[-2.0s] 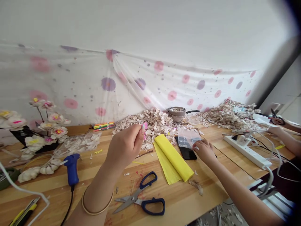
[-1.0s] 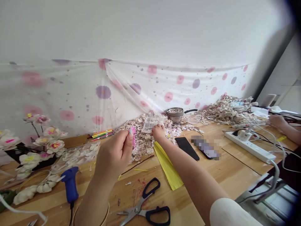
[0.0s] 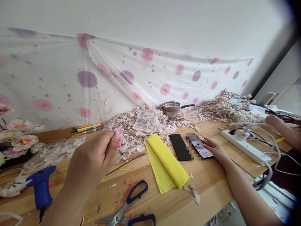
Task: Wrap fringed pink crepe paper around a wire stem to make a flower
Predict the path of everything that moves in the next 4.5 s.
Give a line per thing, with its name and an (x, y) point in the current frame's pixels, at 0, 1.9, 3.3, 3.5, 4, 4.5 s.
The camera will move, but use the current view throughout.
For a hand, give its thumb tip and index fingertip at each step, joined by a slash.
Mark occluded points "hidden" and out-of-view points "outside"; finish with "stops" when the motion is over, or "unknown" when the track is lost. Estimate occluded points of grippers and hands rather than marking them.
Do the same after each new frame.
fringed pink crepe paper strip: (119, 134) (114, 137) (110, 132) stops
left hand: (112, 138)/(113, 147) (108, 140)/(108, 151) (108, 132)/(106, 141) (105, 132)/(103, 142) (107, 133)/(105, 139) (106, 134)/(104, 142)
right hand: (201, 144)/(202, 138) (213, 136)/(208, 127) (198, 141)/(195, 135) (199, 143)/(196, 135) (198, 146)/(196, 135) (195, 140)/(194, 134)

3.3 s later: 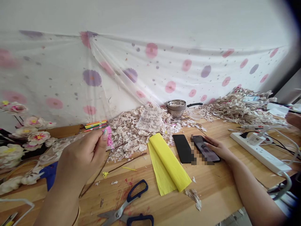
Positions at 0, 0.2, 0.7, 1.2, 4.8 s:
left hand: (106, 135)/(105, 142) (103, 135)/(102, 143) (105, 135)/(104, 141) (104, 136)/(102, 144) (100, 137)/(99, 140)
right hand: (203, 143)/(201, 136) (204, 145)/(202, 136) (203, 148)/(201, 136) (200, 141)/(200, 135) (204, 146)/(206, 140)

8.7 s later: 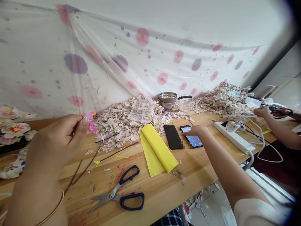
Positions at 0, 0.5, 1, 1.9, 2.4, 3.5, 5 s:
fringed pink crepe paper strip: hidden (84, 123) (89, 127) (90, 128) (98, 133) (101, 140) (97, 132)

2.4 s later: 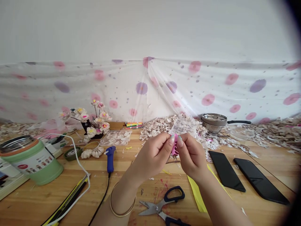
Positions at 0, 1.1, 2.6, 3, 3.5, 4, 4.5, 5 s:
fringed pink crepe paper strip: (175, 144) (177, 150) (176, 143) (177, 146) (177, 148) (177, 149) (178, 147) (179, 152)
right hand: (176, 140)/(177, 150) (177, 140)/(180, 157) (180, 146)/(178, 145) (177, 147)/(176, 141) (178, 149)/(177, 144) (178, 146)/(176, 143) (181, 144)/(175, 143) (180, 144)/(179, 147)

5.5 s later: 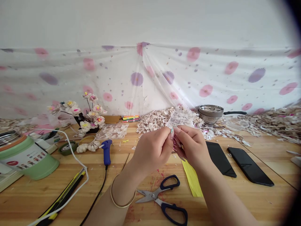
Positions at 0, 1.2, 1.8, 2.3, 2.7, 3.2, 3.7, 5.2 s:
fringed pink crepe paper strip: (174, 142) (168, 141) (171, 144) (174, 143) (178, 143) (176, 140) (178, 138) (172, 131)
left hand: (171, 134)/(166, 145) (178, 134)/(170, 146) (176, 130)/(172, 144) (178, 130)/(173, 147) (181, 129)/(177, 147) (173, 131)/(175, 142) (174, 133)/(177, 142) (173, 138)/(177, 143)
right hand: (173, 127)/(180, 145) (176, 134)/(173, 139) (174, 132)/(175, 134) (176, 131)/(179, 135) (182, 129)/(178, 134) (176, 130)/(172, 125) (176, 126)/(173, 128) (184, 126)/(171, 123)

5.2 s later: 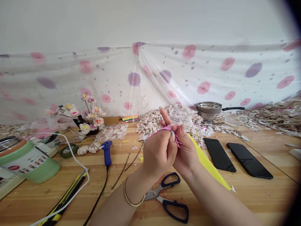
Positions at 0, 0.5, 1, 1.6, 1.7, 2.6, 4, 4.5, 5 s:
left hand: (171, 136)/(175, 140) (170, 135)/(173, 143) (172, 135)/(176, 141) (170, 135)/(174, 138) (171, 135)/(175, 138) (171, 133)/(176, 135) (170, 132)/(172, 135) (168, 130)/(171, 134) (170, 130)/(172, 132)
right hand: (180, 124)/(167, 121) (185, 124)/(173, 122) (182, 121)/(172, 130) (177, 125)/(171, 128) (180, 125)/(168, 125) (180, 126)/(174, 130) (173, 129)/(178, 139) (172, 130)/(172, 134) (174, 127)/(178, 140)

